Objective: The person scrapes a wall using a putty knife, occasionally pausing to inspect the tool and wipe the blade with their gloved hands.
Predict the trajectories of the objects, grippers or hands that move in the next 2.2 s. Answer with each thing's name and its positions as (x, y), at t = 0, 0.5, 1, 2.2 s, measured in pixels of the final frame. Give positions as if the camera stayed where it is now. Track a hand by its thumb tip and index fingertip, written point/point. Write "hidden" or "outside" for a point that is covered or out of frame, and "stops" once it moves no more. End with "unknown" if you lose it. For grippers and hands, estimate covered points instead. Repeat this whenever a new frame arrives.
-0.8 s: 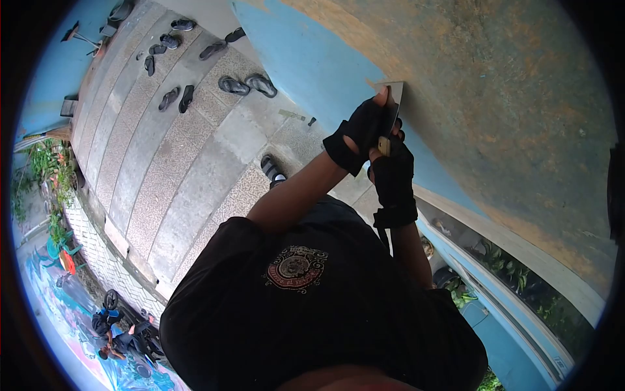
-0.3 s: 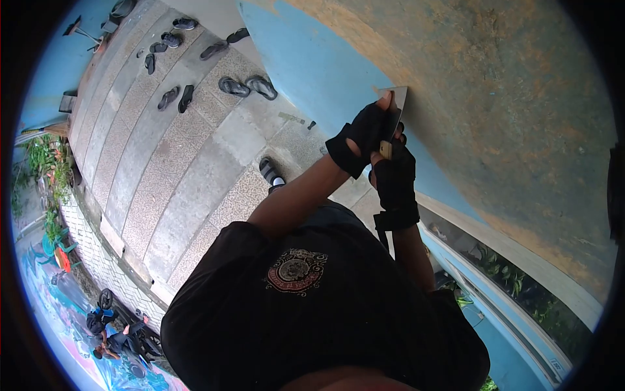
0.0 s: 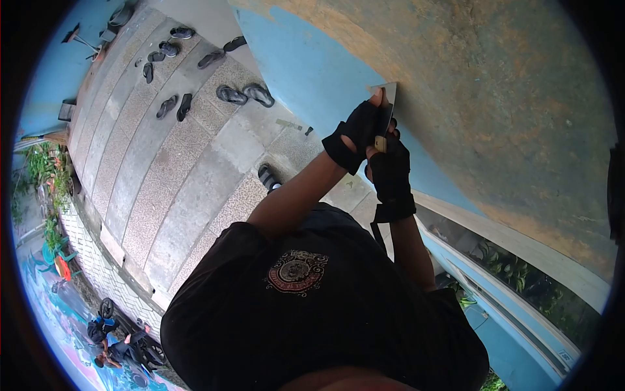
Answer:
metal putty knife with wooden handle: (385, 112) (357, 103) (332, 134) (409, 146)
left hand: (372, 89)/(387, 109) (349, 91)/(368, 102) (307, 150)/(301, 156) (378, 146)/(372, 142)
right hand: (370, 146)/(373, 135) (348, 139)/(349, 126) (313, 163)/(334, 134) (391, 177)/(404, 146)

